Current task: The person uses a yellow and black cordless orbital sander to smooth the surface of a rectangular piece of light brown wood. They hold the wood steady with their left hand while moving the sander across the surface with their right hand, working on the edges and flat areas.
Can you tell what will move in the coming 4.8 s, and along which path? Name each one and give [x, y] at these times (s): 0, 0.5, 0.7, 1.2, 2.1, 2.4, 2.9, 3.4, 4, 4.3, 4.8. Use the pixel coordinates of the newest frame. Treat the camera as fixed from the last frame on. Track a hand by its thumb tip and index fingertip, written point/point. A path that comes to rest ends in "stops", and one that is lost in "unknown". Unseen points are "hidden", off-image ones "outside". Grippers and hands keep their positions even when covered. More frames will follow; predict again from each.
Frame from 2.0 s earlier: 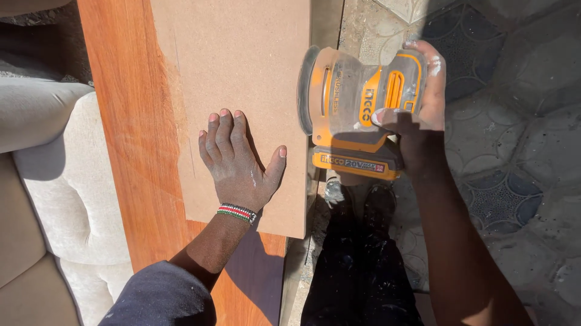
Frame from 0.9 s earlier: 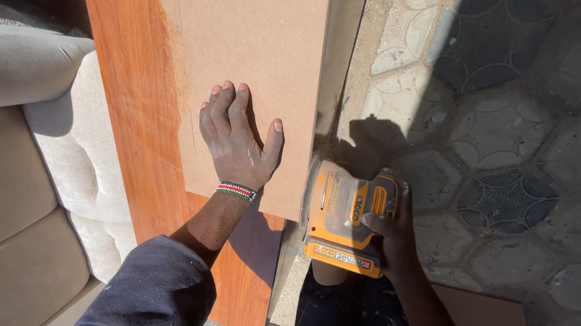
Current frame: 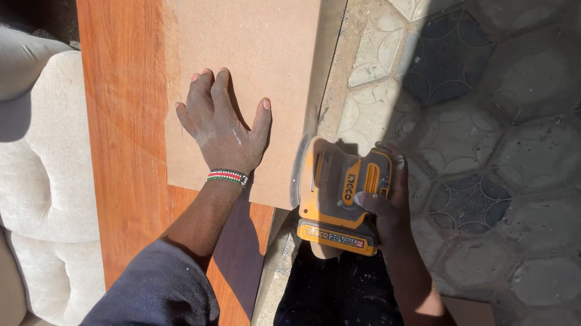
yellow and black orbital sander: [340, 192] [357, 250] [368, 255] [358, 261] [360, 254] [330, 241] [369, 82] [335, 238] [330, 232] [350, 162] [330, 228]
light brown rectangular wood board: [241, 77] [227, 85] [193, 100] [197, 149] [200, 133] [196, 126] [191, 125] [191, 124] [193, 119] stops
left hand: [266, 101]/[225, 74] [263, 141]/[179, 109] [244, 148]/[164, 147] [208, 158]/[174, 186] [284, 92]/[268, 57] [258, 107]/[244, 71] [266, 117]/[252, 77] [282, 125]/[245, 76] [272, 116]/[234, 78] [277, 122]/[236, 79] [277, 123]/[233, 82]
right hand: [364, 198]/[380, 149] [372, 265]/[405, 208] [384, 272]/[424, 215] [372, 279]/[411, 227] [373, 274]/[414, 224] [334, 267]/[371, 214] [380, 109]/[405, 14] [339, 257]/[381, 208] [344, 242]/[371, 194] [365, 173]/[395, 124] [350, 227]/[360, 187]

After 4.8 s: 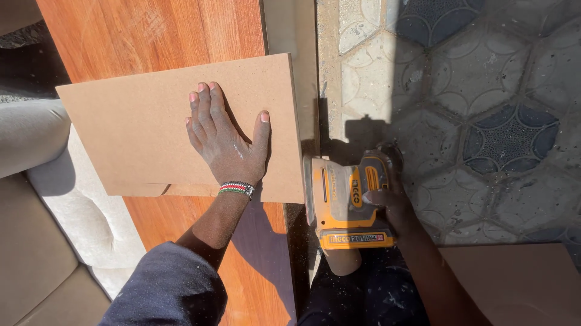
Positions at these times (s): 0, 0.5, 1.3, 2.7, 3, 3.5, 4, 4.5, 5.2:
yellow and black orbital sander: [350, 201] [352, 108] [355, 124] [348, 139] [341, 62] [352, 180] [290, 132] [311, 201] [276, 134]
light brown rectangular wood board: [186, 133] [185, 132] [181, 138] [181, 136] [180, 134] [181, 136] [178, 146] [199, 150] [196, 152]
left hand: [265, 113]/[212, 87] [263, 111]/[213, 85] [272, 116]/[217, 89] [273, 115]/[220, 88] [272, 114]/[219, 88] [271, 114]/[219, 90] [224, 122]/[234, 97] [207, 128]/[235, 105] [195, 130]/[228, 109]
right hand: [368, 196]/[372, 153] [381, 84]/[356, 62] [377, 110]/[365, 83] [368, 140]/[381, 86] [368, 68]/outside [371, 182]/[380, 134] [301, 160]/[273, 82] [324, 225]/[302, 159] [298, 147]/[238, 82]

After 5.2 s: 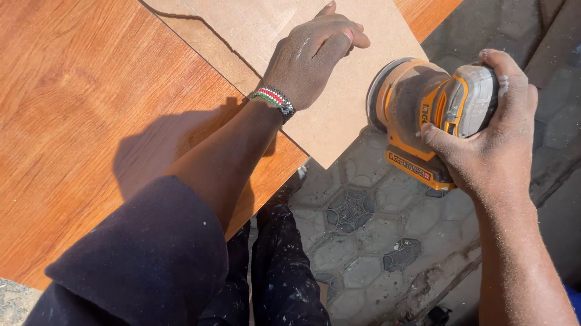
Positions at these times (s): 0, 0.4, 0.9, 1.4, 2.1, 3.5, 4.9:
yellow and black orbital sander: [428, 113] [375, 150] [369, 159] [444, 113] [383, 142] [324, 203] [382, 224]
light brown rectangular wood board: [281, 36] [286, 33] [270, 18] [296, 13] [349, 19] [314, 6] [332, 38]
left hand: [347, 28]/[368, 46] [348, 35]/[364, 50] [343, 32]/[361, 50] [371, 81]/[364, 59] [374, 77]/[366, 51] [364, 74]/[357, 52] [455, 13]/outside
right hand: [433, 136]/[480, 59] [370, 179]/[409, 108] [362, 193]/[392, 127] [449, 125]/[493, 100] [397, 155]/[415, 128] [343, 206]/[349, 175] [403, 235]/[413, 201]

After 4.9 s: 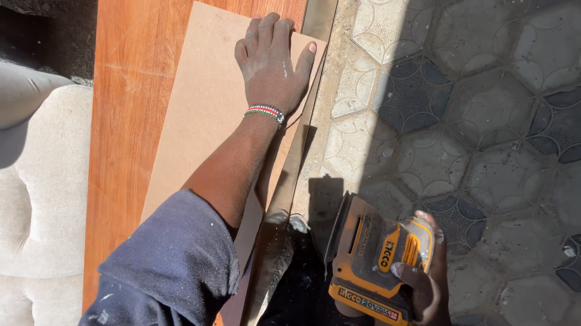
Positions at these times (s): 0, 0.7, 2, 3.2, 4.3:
yellow and black orbital sander: [377, 258] [363, 166] [372, 88] [359, 126] [355, 145]
light brown rectangular wood board: [227, 136] [245, 150] [255, 135] [253, 130] [254, 122]
left hand: [312, 45]/[293, 34] [271, 108]/[198, 88] [280, 80]/[243, 48] [291, 86]/[237, 48] [288, 85]/[237, 47]
right hand: [398, 266]/[419, 214] [372, 180]/[419, 130] [394, 85]/[409, 48] [376, 127]/[385, 88] [378, 149]/[381, 112]

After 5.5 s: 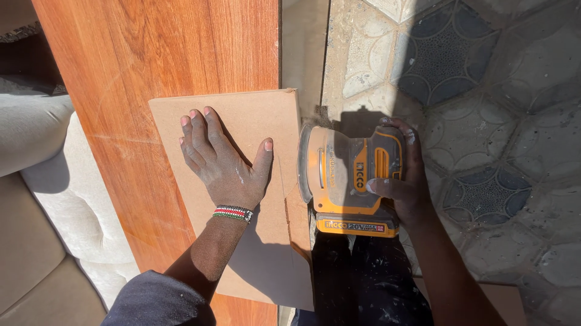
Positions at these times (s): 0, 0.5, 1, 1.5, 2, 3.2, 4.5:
yellow and black orbital sander: [350, 177] [352, 130] [372, 194] [371, 195] [373, 136] [277, 206] [284, 189]
light brown rectangular wood board: [238, 192] [241, 201] [244, 200] [244, 205] [242, 209] [246, 220] [238, 208]
left hand: [270, 140]/[209, 112] [269, 139]/[241, 101] [310, 99]/[307, 94] [264, 90]/[260, 102] [263, 87]/[261, 110] [166, 91]/[202, 82] [202, 94]/[218, 114]
right hand: [374, 185]/[386, 123] [378, 137]/[391, 67] [391, 198]/[404, 143] [393, 205]/[407, 148] [395, 137]/[422, 75] [274, 240]/[250, 176] [284, 223]/[247, 166]

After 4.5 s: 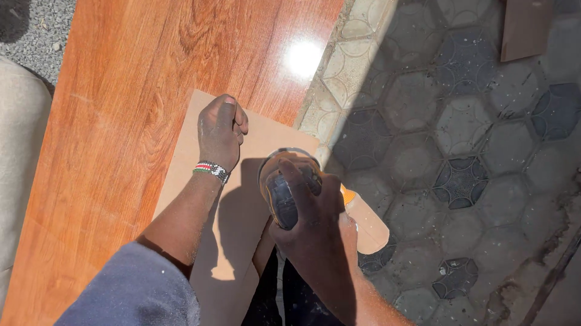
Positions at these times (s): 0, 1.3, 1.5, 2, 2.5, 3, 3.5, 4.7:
yellow and black orbital sander: [300, 192] [332, 173] [325, 187] [326, 178] [296, 247] [339, 171] [304, 227] [331, 261]
light brown rectangular wood board: [227, 208] [243, 196] [240, 197] [235, 210] [224, 213] [233, 216] [225, 217] [230, 199]
left hand: [231, 102]/[238, 123] [294, 141]/[265, 125] [293, 140]/[263, 127] [296, 138]/[266, 126] [291, 130]/[262, 126] [303, 138]/[274, 132] [281, 125]/[272, 133] [262, 226]/[235, 186]
right hand: [283, 223]/[283, 167] [349, 175]/[365, 145] [343, 191]/[357, 162] [342, 182]/[352, 165] [304, 251]/[310, 221] [360, 168]/[344, 155] [324, 226]/[332, 207] [344, 273]/[368, 234]

